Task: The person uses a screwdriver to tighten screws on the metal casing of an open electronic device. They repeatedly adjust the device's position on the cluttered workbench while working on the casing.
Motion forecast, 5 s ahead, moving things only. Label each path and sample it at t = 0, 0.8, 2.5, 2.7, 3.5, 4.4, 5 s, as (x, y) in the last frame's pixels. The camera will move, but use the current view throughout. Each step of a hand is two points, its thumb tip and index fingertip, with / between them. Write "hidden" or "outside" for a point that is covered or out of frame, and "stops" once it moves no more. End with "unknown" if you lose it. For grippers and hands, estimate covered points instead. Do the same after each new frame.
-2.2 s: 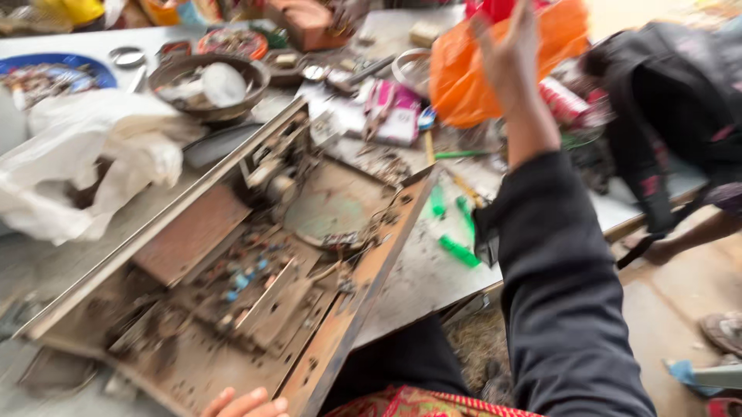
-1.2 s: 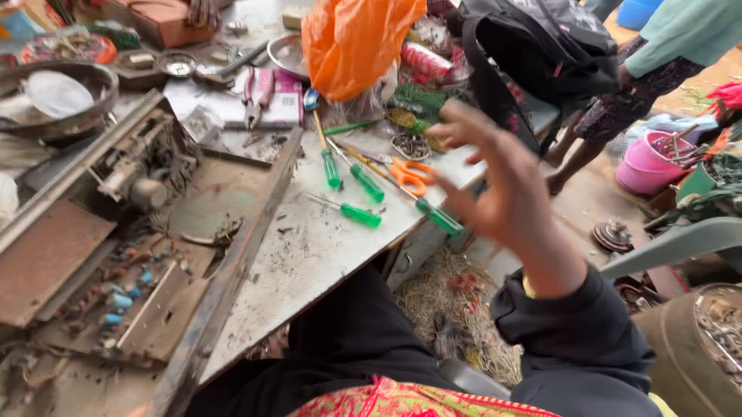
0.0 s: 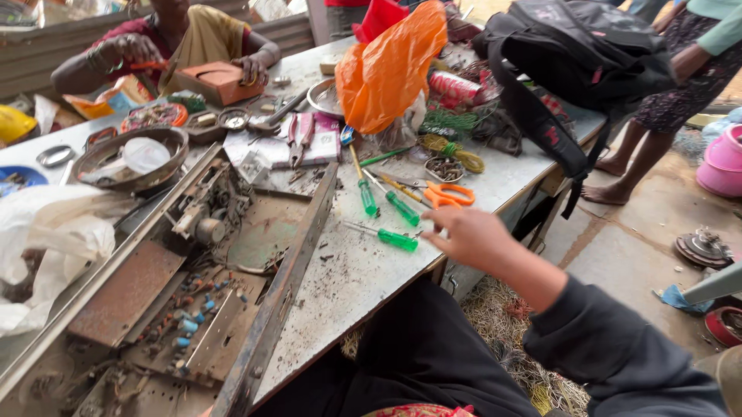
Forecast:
open rusty metal electronic device chassis: (180, 307) (169, 328) hidden (202, 334) (174, 355) (174, 338) (172, 338)
small green-handled screwdriver: (386, 236) (373, 246) (488, 223) (544, 201) (413, 288) (365, 274) (365, 270)
left hand: (238, 413)/(215, 383) outside unknown
right hand: (425, 237)/(425, 216) (380, 251)/(384, 242) (491, 230)/(481, 219) (539, 206)/(528, 194) (421, 293)/(411, 288) (368, 275)/(368, 270) (365, 277)/(363, 264)

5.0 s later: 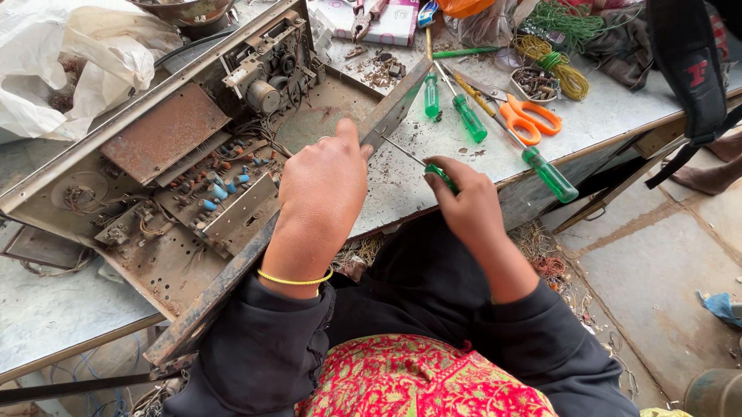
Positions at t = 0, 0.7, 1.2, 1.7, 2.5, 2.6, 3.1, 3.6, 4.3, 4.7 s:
open rusty metal electronic device chassis: (220, 174) (229, 177) (210, 167) (203, 157) (203, 142) (202, 143) (205, 133) (202, 137) stops
small green-handled screwdriver: (430, 169) (433, 166) (433, 172) (424, 165) (421, 160) (420, 160) (424, 156) (412, 156) (412, 153) (419, 155)
left hand: (370, 149)/(342, 146) (372, 139)/(357, 123) (392, 123)/(378, 109) (388, 129)/(360, 119) (391, 130)/(356, 129) (390, 130)/(355, 129) (393, 124)/(363, 121) stops
right hand: (428, 177)/(428, 163) (434, 169)/(423, 170) (430, 172)/(420, 168) (423, 170)/(416, 165) (419, 169)/(415, 160) (418, 169)/(414, 159) (419, 167)/(416, 156) (417, 163)/(412, 154) (418, 161)/(414, 153) (414, 163)/(417, 148)

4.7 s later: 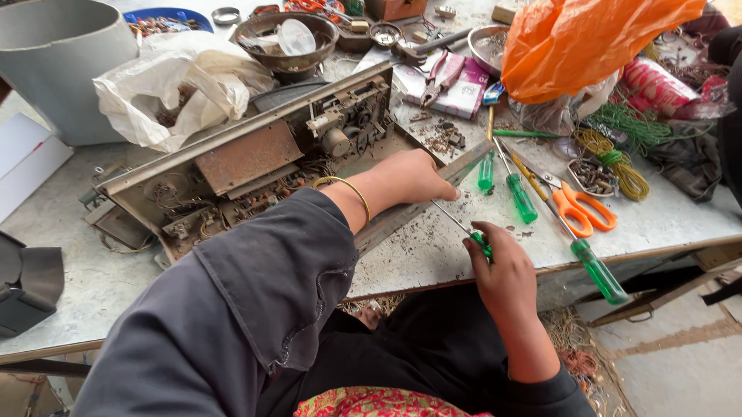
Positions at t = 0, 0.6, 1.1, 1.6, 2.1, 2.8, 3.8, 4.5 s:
open rusty metal electronic device chassis: (281, 180) (279, 178) (276, 180) (278, 180) (289, 173) (292, 173) (292, 168) (285, 173)
small green-handled screwdriver: (474, 235) (472, 236) (482, 239) (518, 226) stops
left hand: (456, 200)/(424, 189) (455, 195)/(423, 190) (460, 162)/(425, 173) (426, 188)/(426, 179) (424, 187)/(419, 182) (429, 190)/(423, 187) (420, 181)/(413, 182) (421, 184)/(411, 186)
right hand: (468, 240)/(473, 227) (468, 243)/(469, 227) (478, 240)/(479, 224) (438, 209)/(443, 206) (441, 200)/(447, 200) stops

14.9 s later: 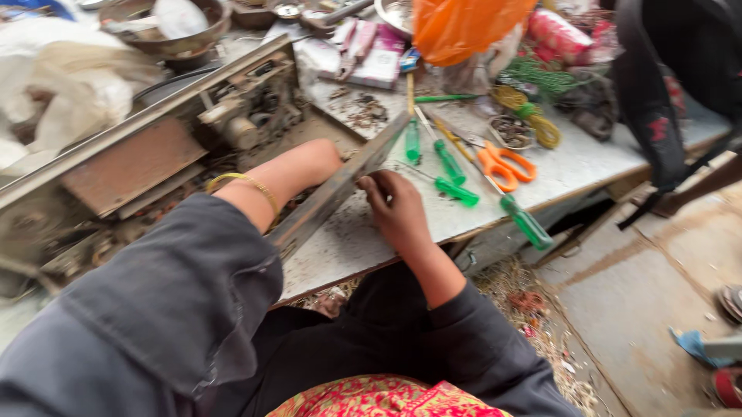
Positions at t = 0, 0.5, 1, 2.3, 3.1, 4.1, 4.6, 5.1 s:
open rusty metal electronic device chassis: (185, 185) (179, 187) (181, 186) (208, 177) (209, 163) (197, 164) (183, 187) (196, 179)
left hand: (355, 177)/(346, 179) (359, 175)/(351, 177) (357, 174)/(349, 176) (352, 178)/(344, 177) (330, 176)/(328, 170) (350, 167)/(338, 172) (352, 165)/(335, 169) (336, 165)/(334, 161)
right hand: (362, 182)/(366, 182) (355, 185)/(362, 185) (361, 183)/(363, 187) (369, 186)/(377, 183) (378, 195)/(383, 185) (367, 186)/(372, 183) (358, 186)/(366, 183) (370, 187)/(376, 184)

